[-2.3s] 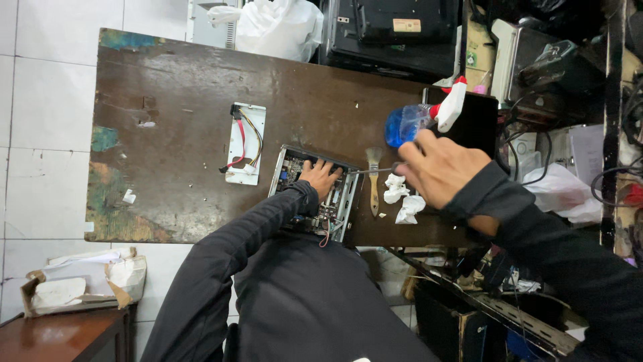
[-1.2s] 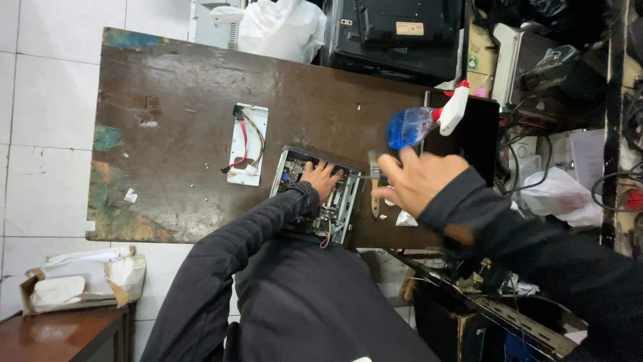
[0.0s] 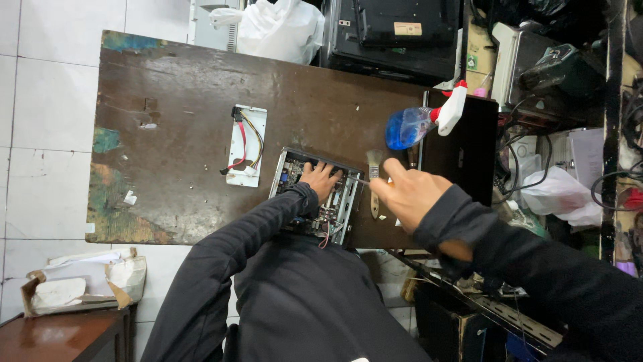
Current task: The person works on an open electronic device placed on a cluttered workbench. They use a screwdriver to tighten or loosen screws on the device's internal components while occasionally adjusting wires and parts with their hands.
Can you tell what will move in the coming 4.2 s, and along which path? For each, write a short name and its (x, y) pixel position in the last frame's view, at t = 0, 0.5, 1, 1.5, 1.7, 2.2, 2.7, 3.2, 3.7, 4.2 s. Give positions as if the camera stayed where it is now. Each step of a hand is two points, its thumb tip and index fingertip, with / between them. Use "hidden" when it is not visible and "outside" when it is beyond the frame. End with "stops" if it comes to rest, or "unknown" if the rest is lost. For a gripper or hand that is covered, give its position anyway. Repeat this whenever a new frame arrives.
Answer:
long screwdriver with orange and black handle: (378, 184) (386, 175) (382, 179) (384, 181) (385, 179) (384, 179) (388, 180) (385, 184) (392, 177) (399, 180)
left hand: (334, 189)/(340, 172) (335, 189)/(341, 171) (334, 189)/(339, 173) (333, 190)/(341, 173) (333, 190)/(341, 173) (334, 190)/(341, 172) (334, 191)/(342, 172) (334, 189)/(341, 172) (364, 191)/(365, 171) (375, 179)/(381, 175)
right hand: (389, 190)/(386, 187) (403, 173)/(401, 167) (392, 180)/(392, 179) (405, 205)/(392, 182) (397, 181)/(403, 183) (398, 191)/(391, 177) (392, 191)/(415, 176) (408, 185)/(403, 186) (400, 187)/(409, 168) (415, 194)/(402, 139)

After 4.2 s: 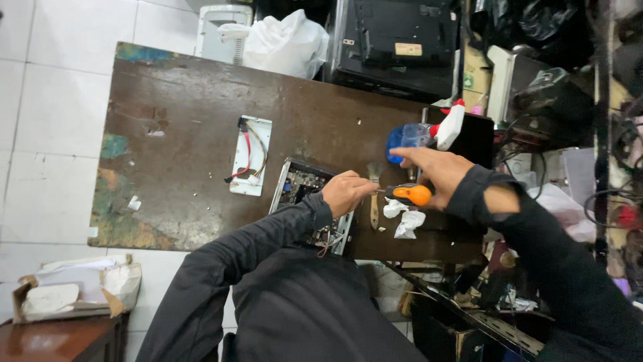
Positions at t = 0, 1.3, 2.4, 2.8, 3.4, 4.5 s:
long screwdriver with orange and black handle: (396, 192) (398, 187) (444, 210) (421, 240) (401, 248) (404, 230)
small open computer case with motherboard: (314, 207) (314, 207) (314, 207) (314, 210) (315, 209) (324, 181)
left hand: (373, 191)/(378, 187) (369, 189)/(373, 188) (281, 177)/(289, 168) (266, 219)/(266, 204) (284, 188)/(280, 161) (290, 167)/(280, 140)
right hand: (412, 206)/(399, 153) (370, 189)/(372, 184) (402, 203)/(397, 203) (378, 237)/(374, 236) (364, 237)/(360, 238) (367, 219)/(364, 220)

